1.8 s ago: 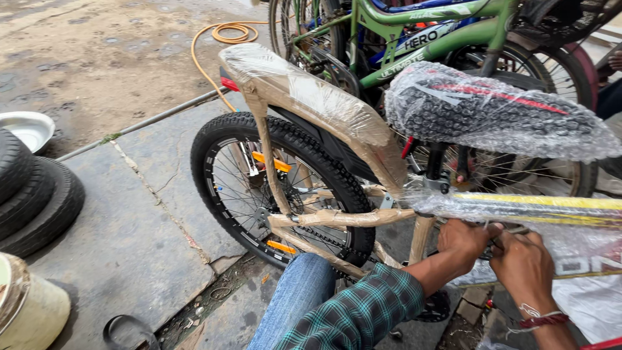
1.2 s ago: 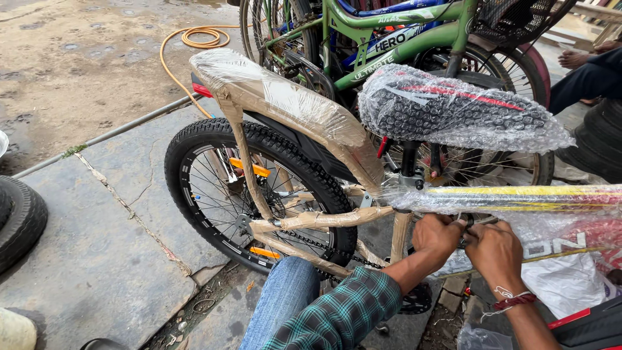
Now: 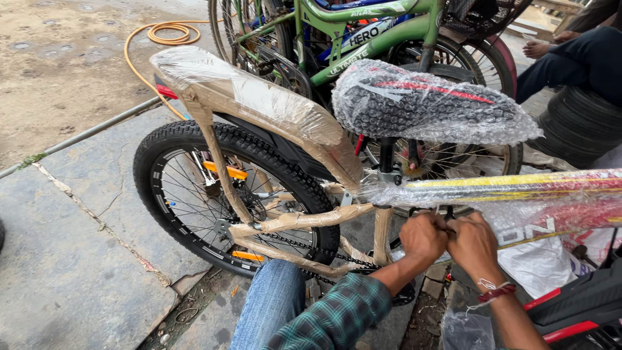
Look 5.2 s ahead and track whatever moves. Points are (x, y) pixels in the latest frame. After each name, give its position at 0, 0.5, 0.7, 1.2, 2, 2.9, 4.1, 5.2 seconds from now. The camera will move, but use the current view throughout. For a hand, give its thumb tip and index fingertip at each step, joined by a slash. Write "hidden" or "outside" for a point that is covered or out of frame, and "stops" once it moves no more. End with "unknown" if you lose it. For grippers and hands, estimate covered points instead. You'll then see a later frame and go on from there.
small metal hex key: hidden hidden hidden (458, 348) (426, 327) (424, 327) (420, 324) (468, 273)
small metal bolt: hidden hidden hidden hidden hidden (399, 330) (397, 321) (404, 248)
left hand: (440, 230)/(441, 228) (444, 226)/(433, 213) (438, 235)/(432, 212) (442, 239)/(436, 238) (384, 321)/(391, 319) (397, 317)/(406, 308) (393, 326)/(410, 285) (416, 247)/(412, 248)
right hand: (448, 233)/(446, 229) (456, 227)/(451, 222) (508, 259)/(508, 255) outside (429, 338)/(429, 332) (432, 327)/(431, 317) (411, 315)/(408, 316) (488, 266)/(492, 258)

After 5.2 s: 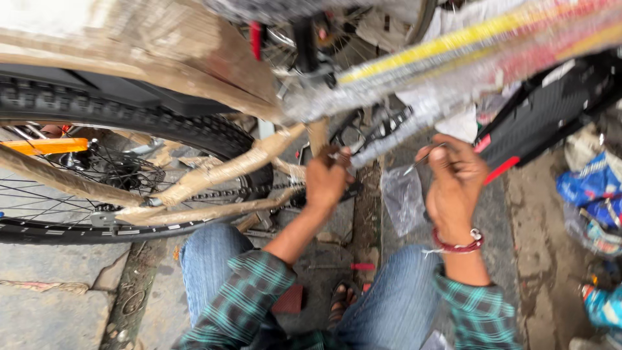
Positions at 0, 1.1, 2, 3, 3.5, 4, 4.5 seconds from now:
small metal hex key: (414, 165) (409, 108) (407, 107) (397, 107) hidden hidden hidden
left hand: (349, 151)/(344, 150) (350, 156)/(348, 159) (370, 126)/(373, 115) (356, 138)/(357, 129) (358, 138)/(359, 136) (357, 131)/(352, 128) (357, 140)/(354, 135)
right hand: (434, 151)/(435, 139) (403, 116)/(381, 109) (394, 123)/(371, 116) (401, 138)/(402, 109) (380, 177)/(388, 157) (375, 181)/(380, 169) (379, 148)/(379, 136)

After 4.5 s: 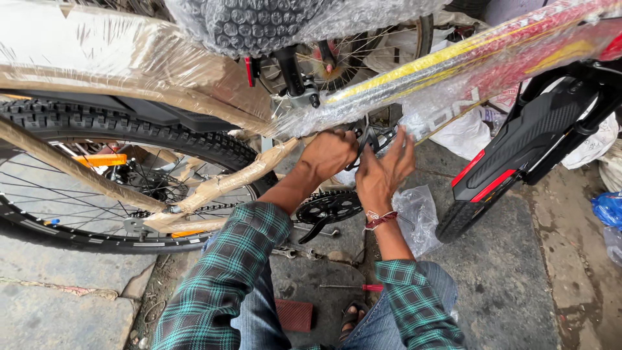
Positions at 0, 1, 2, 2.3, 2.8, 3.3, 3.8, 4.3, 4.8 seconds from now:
left hand: (346, 152)/(344, 148) (346, 153)/(343, 150) (357, 145)/(354, 141) (354, 151)/(347, 152) (351, 154)/(351, 153) (363, 152)/(353, 146) (359, 147)/(355, 139) (353, 151)/(351, 146) (351, 147)/(347, 146)

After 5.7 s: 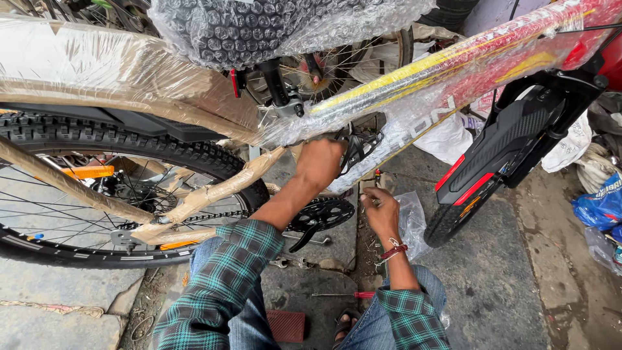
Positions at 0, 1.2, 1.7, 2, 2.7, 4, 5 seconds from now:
left hand: (334, 161)/(340, 153) (333, 148)/(331, 147) (329, 152)/(330, 152) (329, 149)/(333, 144) (330, 153)/(331, 148) (328, 144)/(329, 143) (326, 153)/(328, 148)
right hand: (364, 197)/(366, 189) (355, 204)/(358, 195) (355, 204)/(357, 196) (365, 193)/(369, 181) (354, 163)/(364, 144) (344, 209)/(349, 190) (353, 175)/(372, 149)

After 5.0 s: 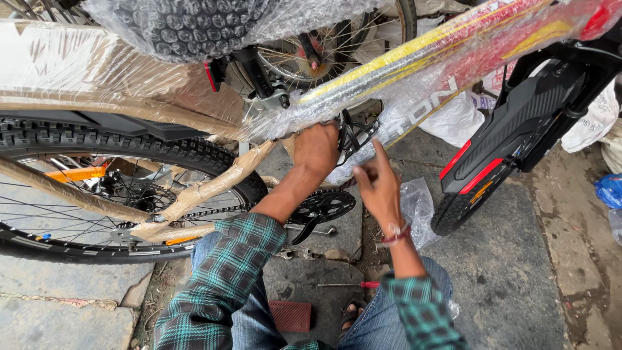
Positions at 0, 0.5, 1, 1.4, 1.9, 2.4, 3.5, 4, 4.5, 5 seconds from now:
left hand: (327, 144)/(329, 139) (330, 145)/(331, 134) (326, 144)/(331, 131) (332, 151)/(338, 130) (326, 139)/(329, 132) (327, 141)/(324, 142) (321, 140)/(324, 135) (298, 188)/(302, 186) (284, 226)/(275, 225) (278, 234)/(272, 221)
right hand: (356, 167)/(376, 139) (351, 160)/(359, 135) (357, 197)/(361, 182) (351, 199)/(354, 183) (349, 204)/(353, 187) (350, 206)/(352, 189) (362, 210)/(365, 191) (366, 213)/(370, 194) (340, 213)/(348, 212) (321, 224)/(325, 226)

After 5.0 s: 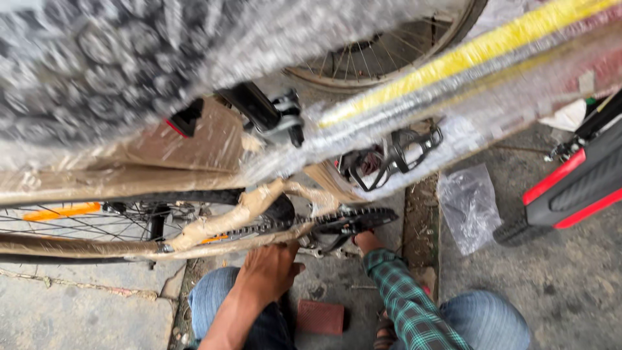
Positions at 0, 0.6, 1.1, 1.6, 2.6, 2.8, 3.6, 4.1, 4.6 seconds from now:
left hand: (301, 268)/(292, 249) (300, 270)/(298, 239) (376, 282)/(371, 265) (330, 207)/(335, 192) (362, 149)/(358, 150) (362, 152)/(359, 151) (363, 155)/(359, 151) (364, 157)/(360, 153) (360, 149)/(353, 148)
right hand: (348, 222)/(353, 223) (378, 211)/(376, 222) (381, 264)/(419, 262) (394, 255)/(430, 235) (392, 247)/(414, 218) (391, 247)/(411, 219) (384, 249)/(403, 221) (383, 249)/(401, 221) (380, 252)/(395, 224)

